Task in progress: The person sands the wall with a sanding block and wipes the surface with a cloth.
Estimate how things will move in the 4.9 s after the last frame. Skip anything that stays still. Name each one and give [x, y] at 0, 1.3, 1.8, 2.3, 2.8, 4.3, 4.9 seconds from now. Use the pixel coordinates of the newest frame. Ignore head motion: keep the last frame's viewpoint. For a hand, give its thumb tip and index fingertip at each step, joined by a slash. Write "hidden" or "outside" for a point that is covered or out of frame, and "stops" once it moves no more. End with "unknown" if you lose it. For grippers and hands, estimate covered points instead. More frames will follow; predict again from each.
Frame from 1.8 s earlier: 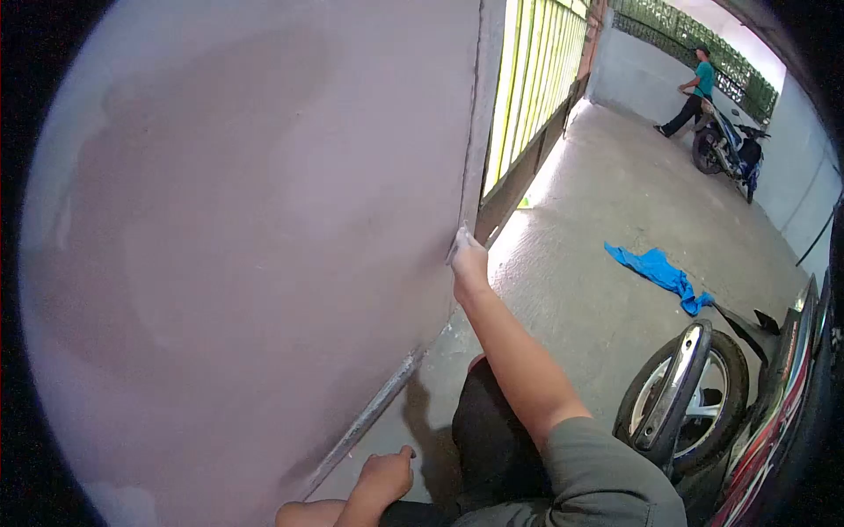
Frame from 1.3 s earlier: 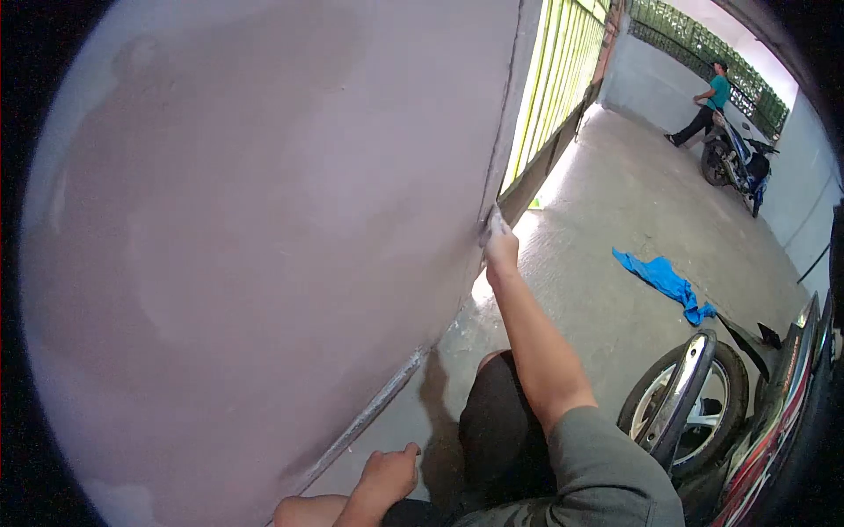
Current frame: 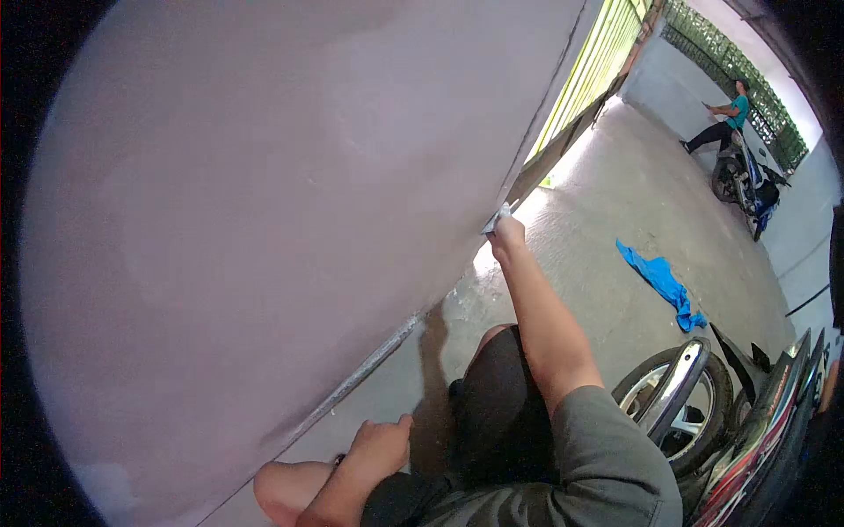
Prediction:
round gray-white sanding pad: [497, 219] [498, 211] [497, 200] [487, 209] [482, 208] [466, 201] [482, 205]
left hand: [400, 438]/[404, 424] [406, 445]/[409, 431] [415, 446]/[421, 430] [402, 444]/[408, 432] [397, 442]/[404, 431] [393, 436]/[397, 424] [390, 433]/[396, 422]
right hand: [499, 197]/[492, 198] [500, 196]/[488, 197] [501, 192]/[485, 199] [492, 200]/[478, 200] [486, 197]/[471, 199] [472, 196]/[466, 192] [486, 202]/[475, 202]

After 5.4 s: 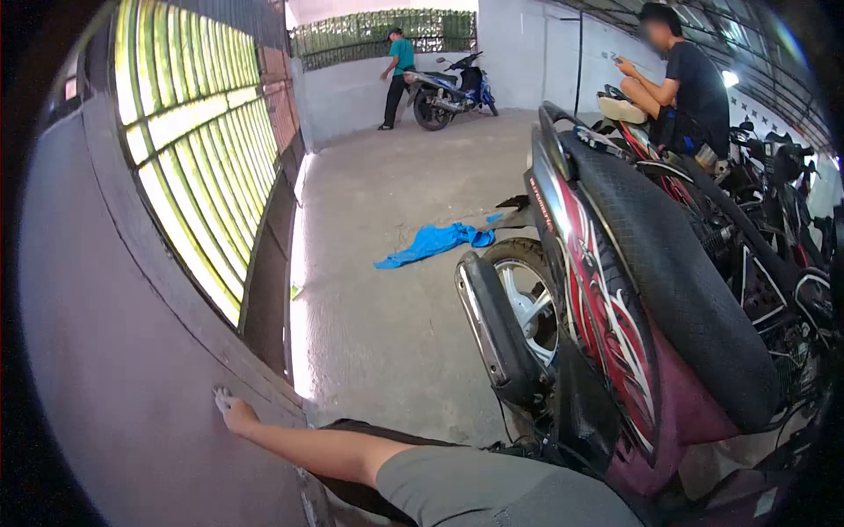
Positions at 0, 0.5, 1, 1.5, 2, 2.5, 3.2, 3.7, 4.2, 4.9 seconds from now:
round gray-white sanding pad: [222, 398] [225, 403] [227, 399] [230, 393] [230, 384] [222, 391] [227, 385] [231, 369] [223, 375] [204, 399]
left hand: [312, 494]/[307, 482] [234, 425]/[232, 416] [257, 469]/[255, 461] outside/[338, 520] outside outside outside outside outside outside/[341, 526]
right hand: [217, 395]/[218, 392] [214, 407]/[218, 406] [224, 399]/[226, 397] [223, 386]/[226, 392] [220, 379]/[225, 381] [211, 382]/[217, 380] [218, 377]/[220, 378] [222, 362]/[225, 363] [214, 375]/[219, 368] [194, 400]/[195, 381]

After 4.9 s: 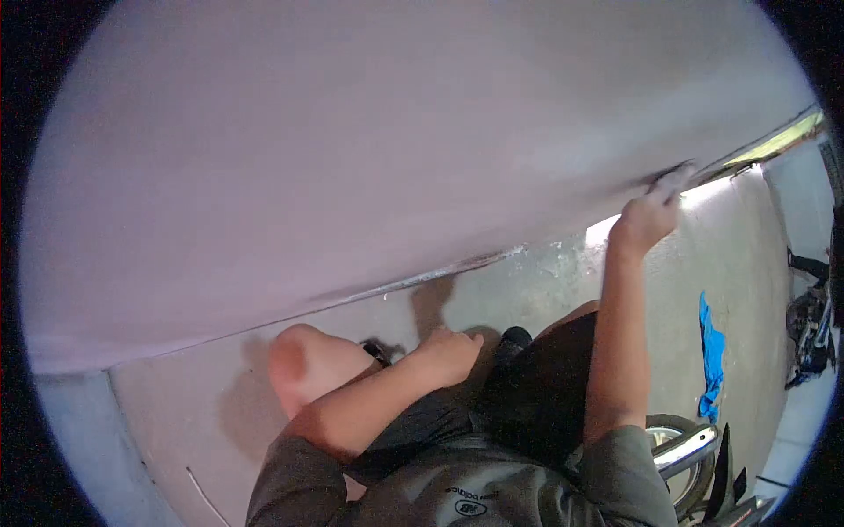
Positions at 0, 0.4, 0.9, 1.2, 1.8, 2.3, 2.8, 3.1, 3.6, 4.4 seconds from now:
round gray-white sanding pad: [670, 179] [673, 176] [692, 155] [655, 160] [718, 193] [754, 149] hidden hidden hidden [761, 124]
left hand: [460, 359]/[470, 341] [459, 361]/[471, 341] [458, 359]/[464, 344] [461, 358]/[465, 347] [453, 350]/[456, 339] [439, 353]/[448, 342] [400, 398]/[407, 370] [434, 356]/[446, 332] [466, 384]/[483, 358] [507, 345]/[519, 322]
right hand: [679, 171]/[683, 159] [662, 179]/[681, 166] [669, 166]/[696, 143] [650, 189]/[653, 159] [716, 230]/[720, 213] [738, 168]/[762, 133] unknown

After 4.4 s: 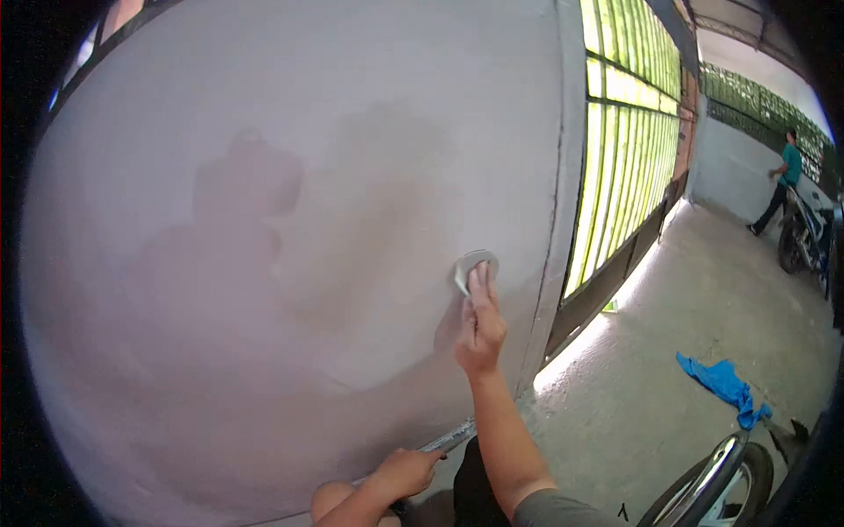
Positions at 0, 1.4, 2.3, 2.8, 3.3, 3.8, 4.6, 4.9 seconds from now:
round gray-white sanding pad: [475, 273] [488, 279] [507, 278] [509, 279] [510, 279] [490, 283] [457, 297] [423, 315]
left hand: [430, 469]/[439, 457] [429, 480]/[440, 468] [423, 475]/[432, 459] [426, 481]/[439, 463] [401, 493]/[412, 476] [445, 476]/[452, 464] [426, 480]/[438, 469] [430, 479]/[443, 468]
right hand: [472, 300]/[473, 273] [476, 299]/[482, 277] [491, 295]/[503, 270] [496, 298]/[502, 274] [499, 295]/[508, 273] [475, 301]/[485, 275] [437, 327]/[438, 298] [411, 340]/[414, 312]

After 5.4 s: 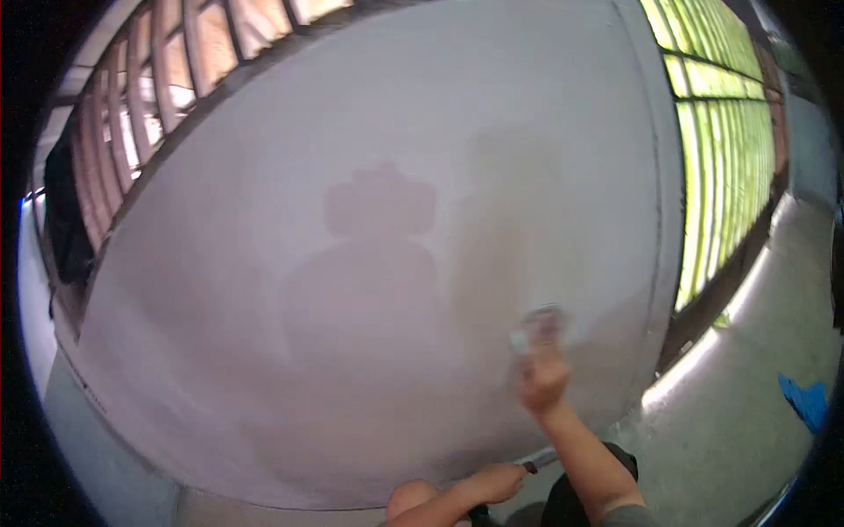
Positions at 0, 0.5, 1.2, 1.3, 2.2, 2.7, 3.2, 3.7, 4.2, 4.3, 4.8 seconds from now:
round gray-white sanding pad: [537, 328] [585, 306] [632, 320] [612, 321] [621, 321] [591, 323] [616, 318] [606, 317] [611, 321] [612, 316] [620, 321]
left hand: [517, 481]/[527, 472] [518, 473]/[531, 463] [505, 469]/[519, 456] [504, 470]/[514, 457] [506, 457]/[516, 447] stops
right hand: [524, 351]/[529, 324] [564, 336]/[570, 306] [619, 331]/[627, 316] [602, 333]/[611, 314] [605, 332]/[615, 312] [581, 343]/[590, 322] [603, 333]/[614, 314] [593, 335]/[603, 314] [597, 335]/[610, 315] [602, 333]/[613, 312] [608, 330]/[620, 313]

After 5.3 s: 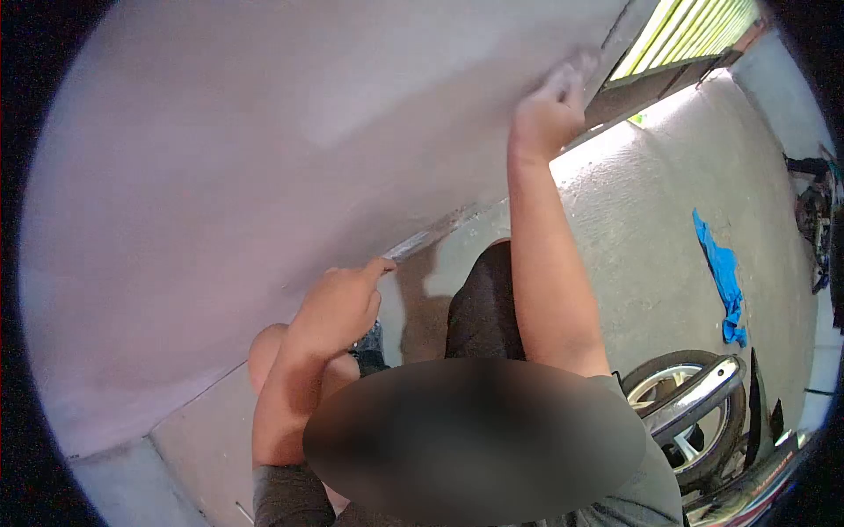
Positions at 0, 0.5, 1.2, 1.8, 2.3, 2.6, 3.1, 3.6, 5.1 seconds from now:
round gray-white sanding pad: [578, 69] [590, 71] [591, 85] [621, 114] [579, 123] [593, 122] [591, 110] stops
right hand: [557, 66]/[577, 46] [575, 74]/[586, 67] [595, 77]/[589, 76] [631, 114]/[630, 112] [579, 113]/[571, 112] [601, 123]/[599, 118] [592, 103]/[590, 99] [589, 103]/[589, 99] [586, 99]/[583, 97]

